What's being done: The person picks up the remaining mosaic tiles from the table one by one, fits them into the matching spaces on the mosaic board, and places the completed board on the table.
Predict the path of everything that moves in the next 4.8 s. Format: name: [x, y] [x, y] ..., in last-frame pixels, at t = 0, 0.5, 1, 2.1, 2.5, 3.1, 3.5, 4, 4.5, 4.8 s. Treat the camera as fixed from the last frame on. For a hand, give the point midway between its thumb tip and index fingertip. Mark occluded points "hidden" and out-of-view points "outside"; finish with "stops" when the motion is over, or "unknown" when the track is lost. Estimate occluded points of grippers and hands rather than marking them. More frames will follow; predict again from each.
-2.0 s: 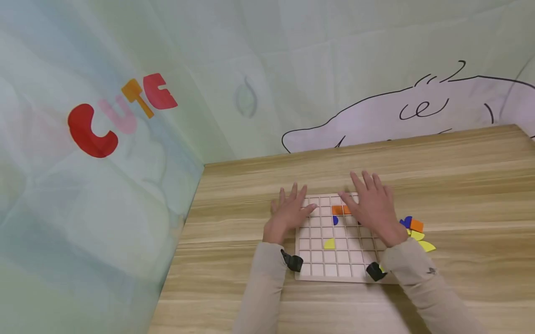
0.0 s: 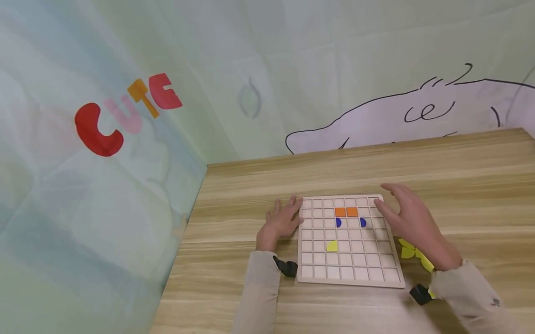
yellow quarter-circle tile: hidden hidden [402, 233] [402, 233] [402, 232] [403, 231] [402, 230] [394, 225] [383, 223] [378, 222]
right hand: [366, 192] [375, 200] [380, 206] [391, 232] [390, 233] [389, 232] [389, 231] [381, 227] [370, 225] [365, 224]

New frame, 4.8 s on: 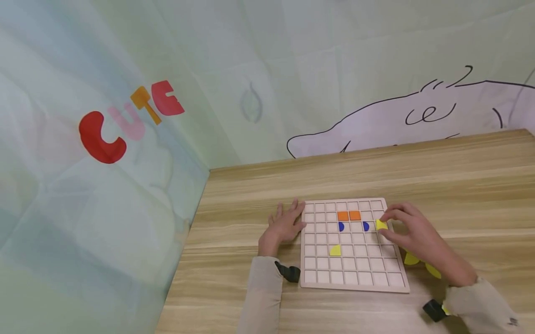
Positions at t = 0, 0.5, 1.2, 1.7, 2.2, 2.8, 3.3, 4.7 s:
yellow quarter-circle tile: [381, 225] [368, 227] [356, 232] [352, 237] [348, 243] [346, 248] stops
right hand: [368, 227] [356, 229] [344, 233] [339, 238] [336, 244] [335, 249] stops

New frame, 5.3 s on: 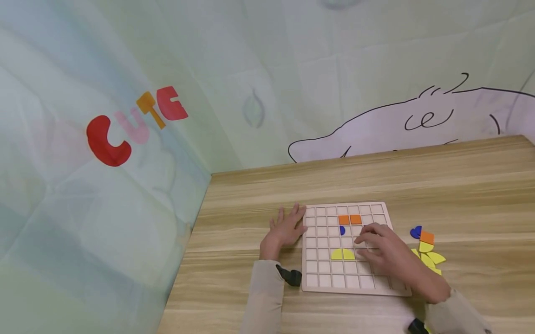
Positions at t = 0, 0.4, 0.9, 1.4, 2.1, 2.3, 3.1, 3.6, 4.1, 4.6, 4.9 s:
yellow quarter-circle tile: [415, 252] [415, 252] [415, 252] [415, 252] [415, 252] [415, 252] [415, 252] [411, 252] [411, 252] [410, 248] [401, 241]
right hand: [346, 248] [357, 244] [369, 241] [381, 242] [393, 249] [395, 251] [399, 254] [402, 254] [402, 254] [401, 252] [392, 244]

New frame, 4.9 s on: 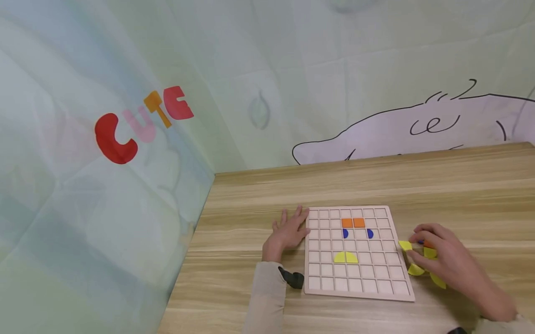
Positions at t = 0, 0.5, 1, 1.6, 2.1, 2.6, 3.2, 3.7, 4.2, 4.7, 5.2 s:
yellow quarter-circle tile: [405, 246] [391, 244] [376, 248] [353, 260] [339, 268] stops
right hand: [396, 248] [381, 245] [367, 250] [342, 262] [331, 268] [332, 267] [331, 266] [327, 271] [338, 265] [364, 260] [397, 263]

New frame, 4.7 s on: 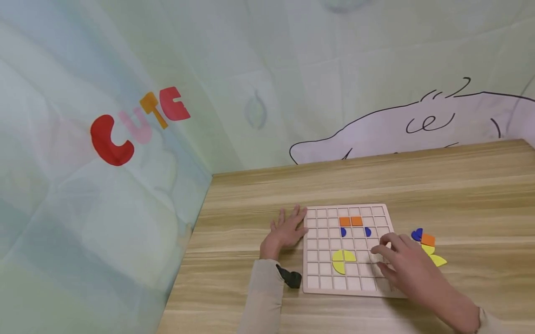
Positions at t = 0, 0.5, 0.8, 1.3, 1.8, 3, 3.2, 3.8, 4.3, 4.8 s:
yellow quarter-circle tile: [413, 266] [413, 266] [413, 266] [413, 266] [412, 266] [388, 255] [379, 255] [361, 261] [353, 268] [350, 268]
right hand: [362, 258] [395, 261] [397, 266] [397, 267] [395, 266] [371, 252] [362, 253] [349, 260] [340, 267] [340, 268]

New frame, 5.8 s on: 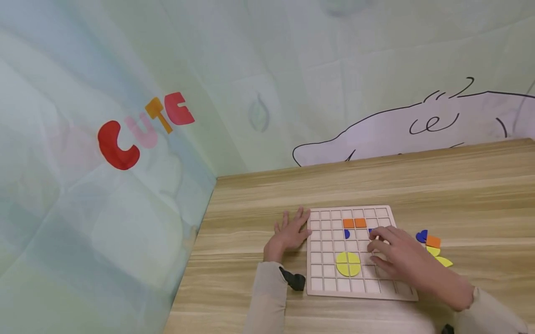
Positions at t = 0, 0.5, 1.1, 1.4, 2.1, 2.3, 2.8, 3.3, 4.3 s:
blue semicircle tile: [420, 238] [420, 238] [420, 238] [420, 238] [415, 236] [415, 235] [406, 231] [388, 227] [358, 240]
right hand: [358, 255] [389, 235] [410, 238] [407, 236] [406, 238] [406, 238] [394, 234] [379, 227] [350, 241]

